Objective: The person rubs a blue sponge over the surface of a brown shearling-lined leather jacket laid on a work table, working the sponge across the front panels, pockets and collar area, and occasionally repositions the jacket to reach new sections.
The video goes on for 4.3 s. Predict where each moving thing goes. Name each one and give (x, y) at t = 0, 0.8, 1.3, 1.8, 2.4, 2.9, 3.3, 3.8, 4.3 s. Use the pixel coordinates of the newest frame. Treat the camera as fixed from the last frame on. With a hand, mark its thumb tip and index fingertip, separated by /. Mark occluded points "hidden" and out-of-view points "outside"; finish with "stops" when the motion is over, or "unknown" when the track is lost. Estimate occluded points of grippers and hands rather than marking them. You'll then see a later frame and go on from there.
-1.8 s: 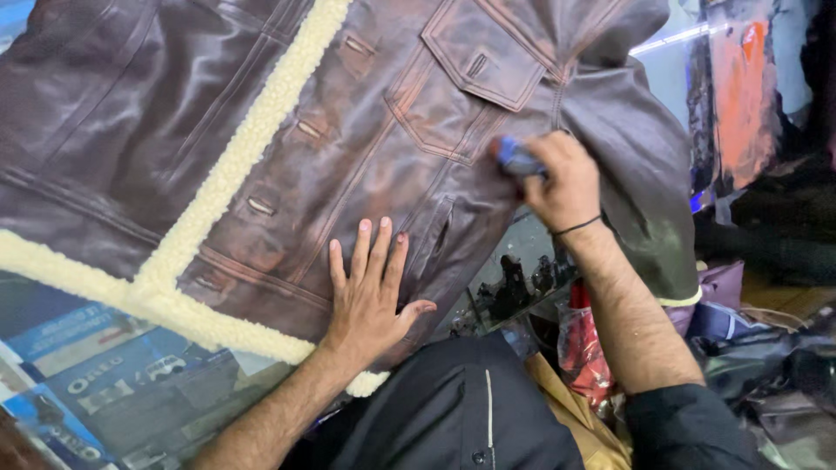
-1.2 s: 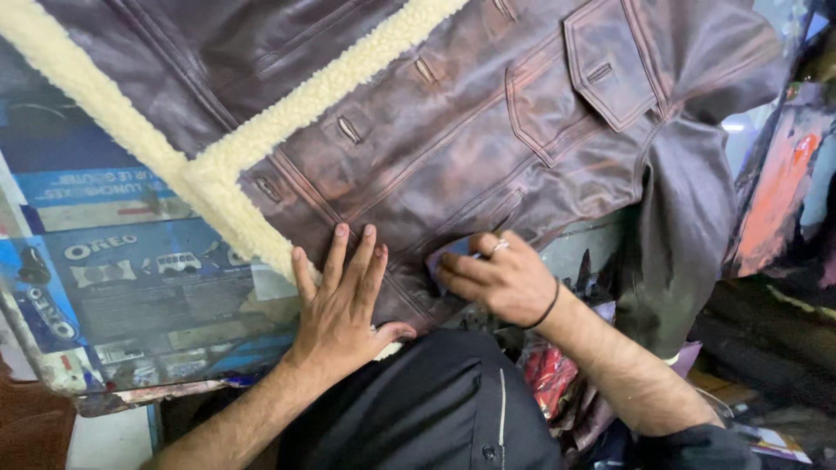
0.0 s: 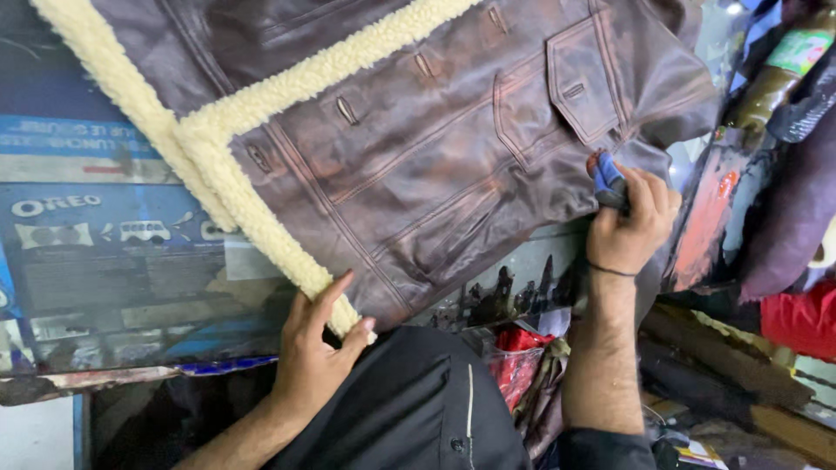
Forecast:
brown shearling-lined leather jacket: (425, 91) (392, 85) (407, 64) (405, 22) (392, 45) (410, 37) (414, 46) (422, 61) (425, 71)
blue sponge with orange stain: (605, 179) (541, 229) (528, 243) (519, 225) (532, 208) (518, 193) (484, 173) (429, 230) (514, 190)
left hand: (367, 324)/(344, 274) (425, 225)/(426, 191) (463, 265)/(458, 213) (423, 180)/(413, 153) (456, 189)/(420, 154) (436, 230)/(449, 199) (415, 188)/(422, 121) (438, 179)/(426, 113) (450, 205)/(435, 134)
right hand: (598, 185)/(596, 163) (537, 230)/(550, 212) (542, 254)/(529, 212) (538, 228)/(516, 190) (548, 216)/(529, 177) (523, 193)/(533, 175) (483, 186)/(467, 169) (443, 241)/(425, 227) (512, 199)/(498, 186)

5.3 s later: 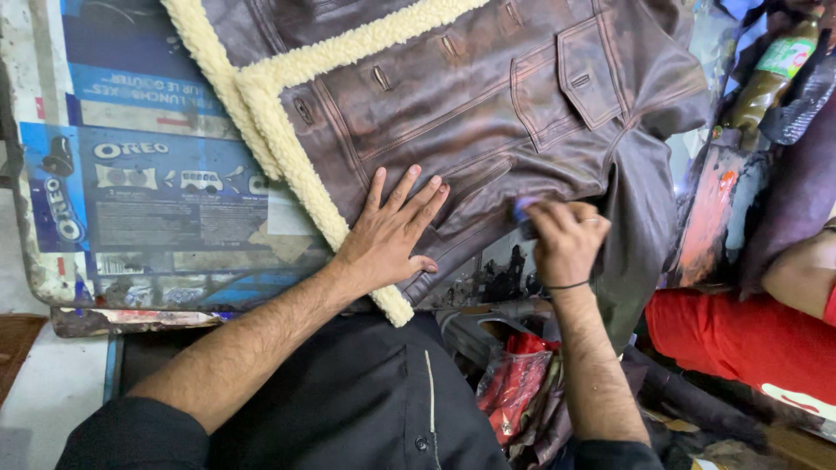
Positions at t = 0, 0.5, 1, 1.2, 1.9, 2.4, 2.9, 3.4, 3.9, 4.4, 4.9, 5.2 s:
brown shearling-lined leather jacket: (451, 85) (444, 85) (448, 77) (445, 70) (447, 64) (432, 56) (458, 43) (410, 50) (402, 89) (286, 48) (318, 52) (334, 46)
blue sponge with orange stain: (525, 213) (474, 230) (450, 189) (409, 265) (475, 197) (510, 174) (547, 168) (570, 226) (606, 62) outside (474, 132) (486, 104)
left hand: (436, 275)/(443, 185) (397, 286)/(386, 202) (399, 286)/(373, 200) (398, 289)/(378, 204) (394, 292)/(378, 208) (386, 295)/(369, 211) (377, 246)/(376, 191) outside (201, 110)/(202, 70) (389, 218)/(341, 201) outside/(38, 131) (113, 118)/(45, 98)
right hand: (546, 221)/(529, 206) (482, 248)/(469, 225) (463, 212)/(448, 182) (427, 270)/(407, 250) (496, 211)/(476, 194) (503, 197)/(493, 174) (558, 191)/(559, 162) (580, 227)/(595, 209) (615, 49)/(626, 32) outside (486, 117)/(489, 94) (492, 85)/(499, 66)

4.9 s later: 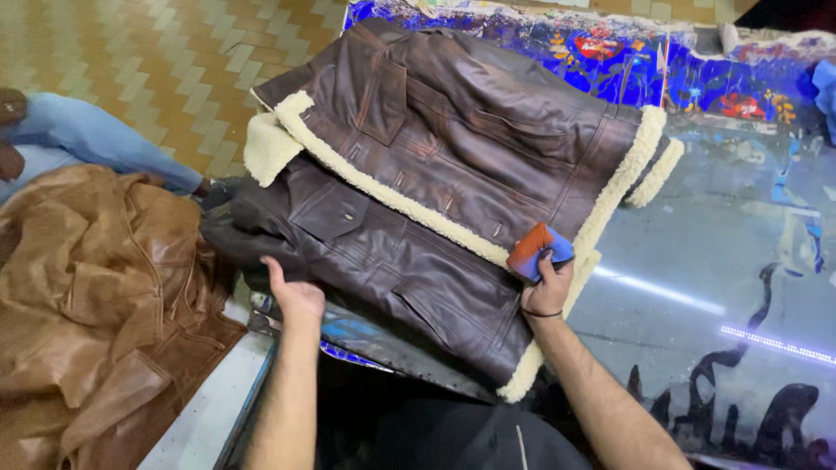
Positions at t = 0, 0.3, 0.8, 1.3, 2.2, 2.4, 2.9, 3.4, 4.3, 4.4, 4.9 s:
brown shearling-lined leather jacket: (425, 196) (429, 191) (482, 265) (495, 254) (489, 284) (492, 246) (482, 234) (535, 235) (517, 246) (519, 244) (542, 222)
blue sponge with orange stain: (539, 252) (551, 231) (709, 263) (765, 280) outside (764, 264) (782, 315) outside outside outside outside
left hand: (259, 252)/(290, 233) (313, 221)/(294, 213) outside/(450, 463) (428, 287)/(407, 248) (315, 336)/(317, 323) (381, 242)/(371, 226) (526, 282)/(541, 263) (528, 285)/(522, 258) (476, 266)/(463, 253) (478, 259)/(465, 249) (517, 213)/(506, 204)
right hand: (548, 240)/(553, 224) (554, 217)/(561, 204) (723, 260)/(715, 240) (787, 273)/(799, 272) outside (813, 269)/outside (795, 315)/(818, 305) outside outside outside outside

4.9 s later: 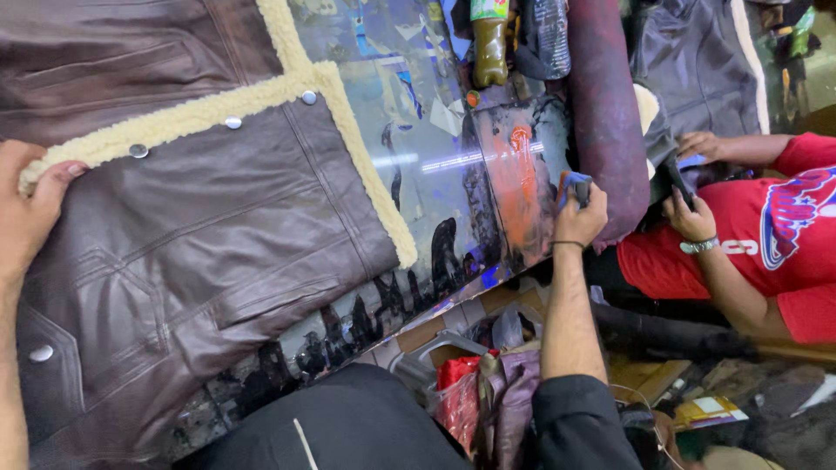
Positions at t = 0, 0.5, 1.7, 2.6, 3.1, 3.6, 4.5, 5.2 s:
brown shearling-lined leather jacket: (137, 163) (138, 160) (139, 167) (147, 165) (146, 167) (139, 161) (7, 175) (45, 170)
blue sponge with orange stain: (573, 191) (540, 242) (571, 240) (538, 243) (535, 232) (525, 223) (524, 222) (503, 254)
left hand: (79, 167)/(51, 160) (84, 158)/(49, 156) (83, 170)/(47, 159) (82, 172)/(45, 162) (80, 178)/(39, 167) (84, 176)/(40, 165) (104, 163)/(64, 145) (260, 172)/(277, 161)
right hand: (563, 189)/(571, 184) (537, 236)/(535, 225) (585, 228)/(577, 217) (527, 240)/(532, 232) (533, 222)/(547, 213) (512, 230)/(528, 220) (512, 219)/(516, 212) (504, 251)/(512, 246)

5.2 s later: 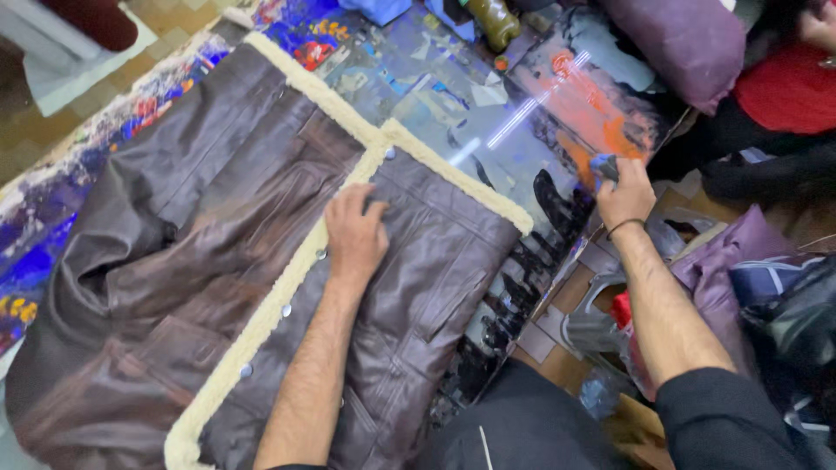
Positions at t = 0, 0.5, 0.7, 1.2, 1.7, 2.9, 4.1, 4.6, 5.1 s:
brown shearling-lined leather jacket: (268, 294) (301, 260) (300, 258) (303, 261) (290, 249) (271, 242) (287, 248) (284, 251) (278, 261)
blue sponge with orange stain: (605, 170) (533, 260) (496, 248) (518, 242) (475, 225) (459, 201) (521, 250) (452, 202) (412, 190)
left hand: (377, 223)/(383, 208) (511, 215)/(503, 209) (512, 213)/(504, 209) (514, 213)/(502, 211) (438, 183)/(434, 164) (413, 134)/(417, 108) (409, 144)/(415, 118) (409, 145)/(410, 123) (417, 139)/(417, 112)
right hand: (604, 167)/(609, 158) (548, 276)/(541, 250) (522, 262)/(510, 233) (522, 265)/(515, 239) (485, 243)/(476, 218) (455, 204)/(459, 188) (525, 263)/(527, 244) (455, 211)/(457, 195) (417, 199)/(413, 179)

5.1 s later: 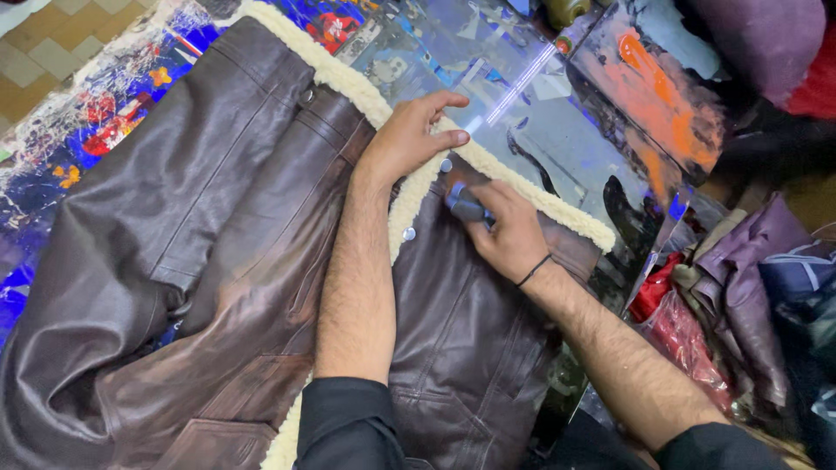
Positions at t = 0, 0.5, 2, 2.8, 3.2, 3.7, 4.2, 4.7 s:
brown shearling-lined leather jacket: (300, 294) (306, 293) (296, 326) (299, 320) (300, 325) (293, 333) (293, 347) (297, 350)
blue sponge with orange stain: (466, 204) (475, 187) (446, 223) (479, 257) (457, 222) (487, 247) (443, 214) (489, 212)
left hand: (466, 139)/(463, 103) (467, 132)/(460, 109) (412, 195)/(404, 189) (406, 196)/(388, 168) (407, 192)/(389, 160) (410, 205)/(406, 185) (397, 208)/(398, 190) (411, 243)/(390, 213)
right hand: (472, 215)/(468, 192) (484, 199)/(483, 175) (456, 225)/(456, 199) (497, 260)/(479, 237) (475, 227)/(447, 218) (507, 253)/(480, 243) (472, 225)/(436, 210) (487, 227)/(480, 208)

